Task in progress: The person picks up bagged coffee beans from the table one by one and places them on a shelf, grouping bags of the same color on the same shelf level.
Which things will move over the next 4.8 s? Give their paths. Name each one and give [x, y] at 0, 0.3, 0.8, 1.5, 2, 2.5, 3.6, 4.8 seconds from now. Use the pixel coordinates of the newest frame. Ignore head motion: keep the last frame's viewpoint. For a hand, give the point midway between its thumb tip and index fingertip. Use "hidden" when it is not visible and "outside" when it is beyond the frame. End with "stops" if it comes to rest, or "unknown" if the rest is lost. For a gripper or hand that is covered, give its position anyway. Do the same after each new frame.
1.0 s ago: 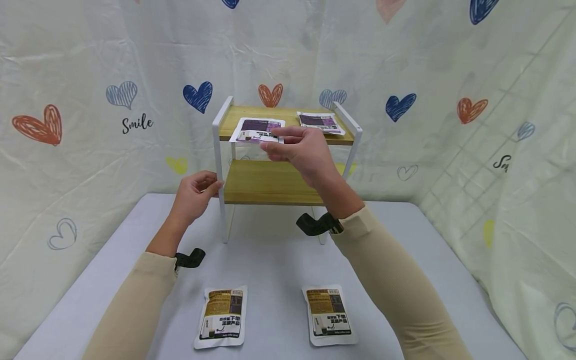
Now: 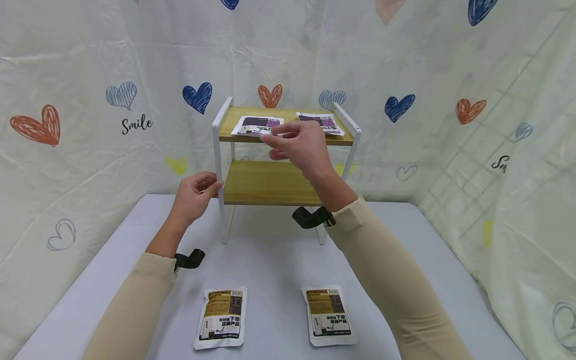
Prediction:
right hand: [274, 135] [274, 134] [276, 134] [277, 132] [283, 140] [291, 164] [321, 240] [329, 304]

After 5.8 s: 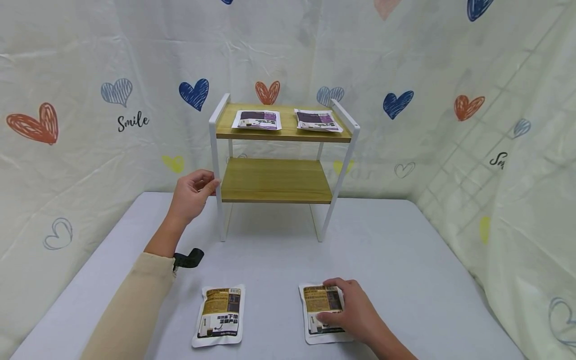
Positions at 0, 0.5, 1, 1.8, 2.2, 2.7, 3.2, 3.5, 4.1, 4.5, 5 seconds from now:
white coffee bag with yellow-brown label: [326, 313] [324, 312] [325, 312] [324, 309] [320, 306] [316, 298] [313, 286] [312, 277] [311, 266] [310, 260] [310, 248]
right hand: [328, 303] [328, 300] [327, 301] [327, 300] [323, 296] [322, 289] [321, 277] [320, 268] [319, 257] [319, 251] [319, 241]

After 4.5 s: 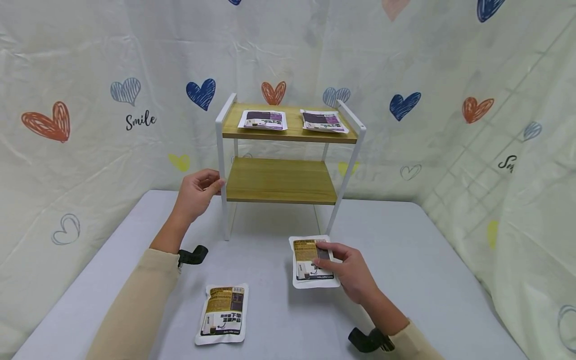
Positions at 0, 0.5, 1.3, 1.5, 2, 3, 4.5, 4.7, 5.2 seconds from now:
white coffee bag with yellow-brown label: [314, 261] [314, 249] [313, 233] [313, 227] [313, 217] [312, 209] [311, 199] [311, 197] [310, 193]
right hand: [323, 252] [323, 243] [323, 226] [323, 221] [323, 211] [323, 211] [323, 206] stops

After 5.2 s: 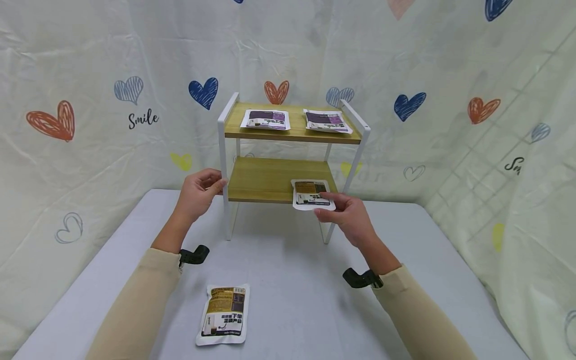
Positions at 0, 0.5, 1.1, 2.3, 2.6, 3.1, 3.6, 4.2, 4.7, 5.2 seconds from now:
right hand: [325, 203] [325, 200] [323, 197] [321, 194] [321, 194] [318, 203] [305, 226] [271, 265] [251, 292] [239, 301]

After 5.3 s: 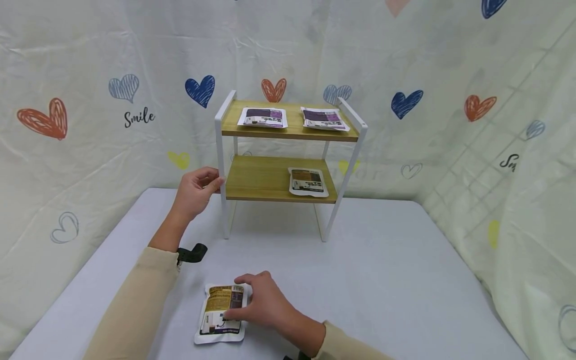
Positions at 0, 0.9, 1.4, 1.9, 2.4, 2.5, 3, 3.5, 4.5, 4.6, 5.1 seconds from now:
white coffee bag with yellow-brown label: [222, 312] [221, 312] [221, 312] [220, 312] [221, 312] [221, 312] [222, 311] [223, 307] [231, 278] [232, 275] [236, 258]
right hand: [236, 301] [229, 303] [226, 304] [226, 304] [226, 304] [226, 305] [227, 302] [229, 297] [239, 268] [240, 264] [247, 249]

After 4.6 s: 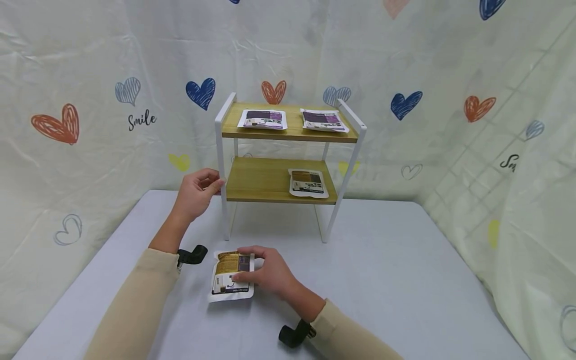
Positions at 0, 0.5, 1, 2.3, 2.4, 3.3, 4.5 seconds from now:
white coffee bag with yellow-brown label: [232, 275] [237, 259] [242, 242] [252, 213] [252, 212] [255, 200] [256, 198]
right hand: [241, 265] [247, 250] [253, 234] [264, 206] [264, 204] [268, 195] [266, 202]

